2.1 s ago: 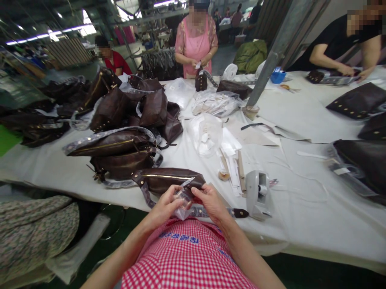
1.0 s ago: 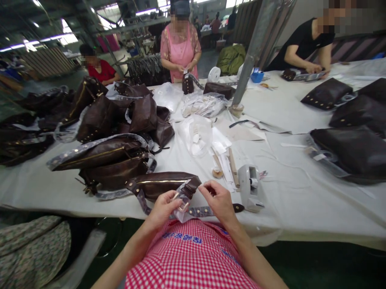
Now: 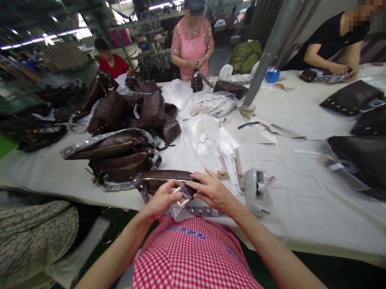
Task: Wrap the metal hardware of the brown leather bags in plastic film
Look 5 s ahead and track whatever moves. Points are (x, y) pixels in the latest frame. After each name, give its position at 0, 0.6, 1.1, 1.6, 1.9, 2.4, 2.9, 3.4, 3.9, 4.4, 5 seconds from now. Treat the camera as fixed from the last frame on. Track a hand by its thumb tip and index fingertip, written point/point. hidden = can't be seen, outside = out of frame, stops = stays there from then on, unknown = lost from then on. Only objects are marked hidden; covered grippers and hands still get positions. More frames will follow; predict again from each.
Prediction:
clear plastic film sleeve: (180, 204) (174, 205) (173, 209) (173, 209) (173, 211) (173, 210) (173, 211) (175, 204) (173, 201) (173, 200) (173, 208)
left hand: (185, 195)/(182, 187) (179, 197)/(184, 191) (178, 201)/(179, 195) (175, 197)/(181, 199) (177, 198)/(181, 201) (179, 203)/(178, 205) (176, 198)/(173, 206) (181, 208)/(179, 197) (178, 207)/(177, 191) (180, 205)/(178, 190) (175, 199)/(177, 195)
right hand: (195, 195)/(186, 183) (187, 196)/(179, 192) (187, 200)/(180, 196) (186, 202)/(180, 198) (186, 203)/(180, 198) (187, 203)/(181, 198) (186, 204)/(180, 200) (186, 200)/(181, 195) (186, 199)/(181, 194) (186, 198)/(181, 194) (186, 200)/(181, 197)

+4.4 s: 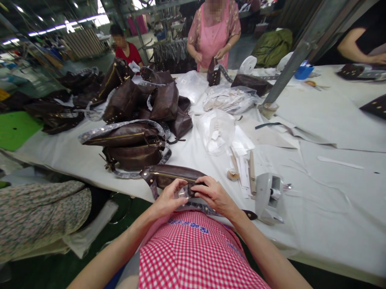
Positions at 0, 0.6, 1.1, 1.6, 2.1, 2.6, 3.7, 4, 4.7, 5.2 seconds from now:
clear plastic film sleeve: (183, 195) (182, 203) (180, 203) (179, 206) (179, 206) (180, 206) (192, 196) (196, 199) stops
left hand: (189, 201)/(188, 185) (185, 195)/(186, 190) (186, 193)/(188, 192) (183, 197)/(183, 198) (184, 197)/(184, 197) (186, 198)/(189, 197) (205, 185)/(203, 186) (206, 189)/(207, 192) (205, 188)/(206, 191) (204, 185)/(204, 189)
right hand: (196, 195)/(191, 190) (196, 197)/(190, 193) (196, 198)/(190, 194) (197, 199)/(190, 195) (197, 199)/(191, 196) (197, 201)/(192, 198) (209, 197)/(205, 195) (207, 200)/(207, 199) (209, 195)/(206, 198) (208, 193)/(206, 196)

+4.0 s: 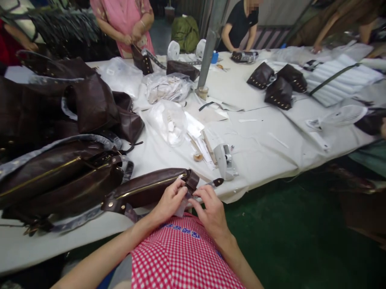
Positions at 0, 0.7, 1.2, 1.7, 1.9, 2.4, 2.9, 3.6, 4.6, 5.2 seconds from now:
brown leather bag with gold zipper: (151, 189) (148, 188) (148, 187) (147, 188) (146, 188) (146, 190) (151, 191) (156, 193) stops
clear plastic film sleeve: (183, 204) (184, 201) (184, 201) (182, 198) (180, 198) (175, 200) (178, 202) (181, 210) (178, 214) (178, 213)
left hand: (187, 188)/(189, 190) (186, 188)/(188, 190) (184, 186)/(185, 189) (183, 185)/(184, 189) (182, 184)/(184, 188) (179, 192)/(179, 194) (180, 187)/(178, 183) (184, 200)/(184, 203) (184, 208)/(183, 212) (185, 200)/(183, 201)
right hand: (192, 198)/(192, 197) (192, 193)/(191, 196) (191, 191)/(190, 194) (197, 185)/(197, 190) (199, 180)/(194, 189) (182, 185)/(181, 182) (184, 183)/(182, 182) (183, 189)/(183, 190) (182, 192)/(183, 194) (182, 195)/(182, 197)

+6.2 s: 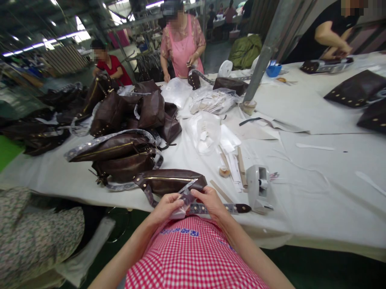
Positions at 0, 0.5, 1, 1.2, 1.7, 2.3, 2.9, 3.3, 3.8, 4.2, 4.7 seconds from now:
left hand: (187, 203)/(186, 206) (190, 199)/(192, 203) (191, 199)/(193, 202) (192, 199)/(191, 199) (187, 207)/(188, 207) (191, 200)/(193, 204) (191, 196)/(186, 196) (190, 194)/(186, 198) (186, 194)/(188, 199) (190, 202)/(190, 205) (194, 193)/(190, 197)
right hand: (191, 191)/(191, 193) (197, 185)/(196, 192) (194, 187)/(196, 196) (194, 187)/(196, 196) (195, 188)/(195, 195) (193, 188)/(194, 195) (191, 190)/(192, 198) (193, 189)/(193, 196) (195, 189)/(194, 193) (194, 185)/(194, 189) (190, 186)/(189, 192)

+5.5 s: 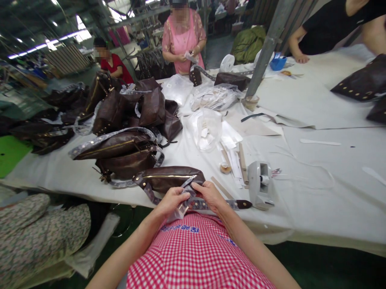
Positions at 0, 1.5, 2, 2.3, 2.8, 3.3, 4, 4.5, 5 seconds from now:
left hand: (192, 195)/(191, 197) (196, 194)/(192, 197) (192, 195)/(193, 196) (189, 195)/(192, 193) (189, 193)/(189, 191) (191, 190)/(189, 192) (193, 188)/(191, 191) (192, 186)/(189, 187) (191, 186)/(189, 186)
right hand: (191, 184)/(190, 189) (200, 200)/(200, 204) (202, 202)/(200, 204) (202, 200)/(201, 204) (202, 198)/(201, 202) (199, 198)/(197, 196) (198, 193)/(196, 196) (204, 188)/(195, 180) (197, 190)/(187, 185)

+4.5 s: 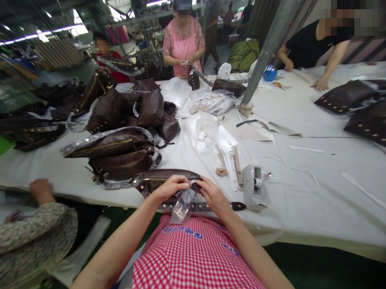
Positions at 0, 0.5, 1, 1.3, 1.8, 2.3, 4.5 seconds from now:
clear plastic film sleeve: (183, 206) (179, 205) (181, 201) (180, 199) (177, 202) (173, 204) (184, 203)
left hand: (191, 187)/(188, 188) (190, 187)/(188, 187) (195, 183)/(190, 185) (184, 186)/(183, 189) (186, 196)/(184, 198) (186, 186)/(188, 192) (192, 198)/(194, 193)
right hand: (203, 189)/(194, 181) (196, 191)/(186, 186) (194, 194)/(186, 189) (194, 190)/(187, 191) (200, 187)/(199, 189) (197, 186)/(199, 190) (200, 187)/(202, 193)

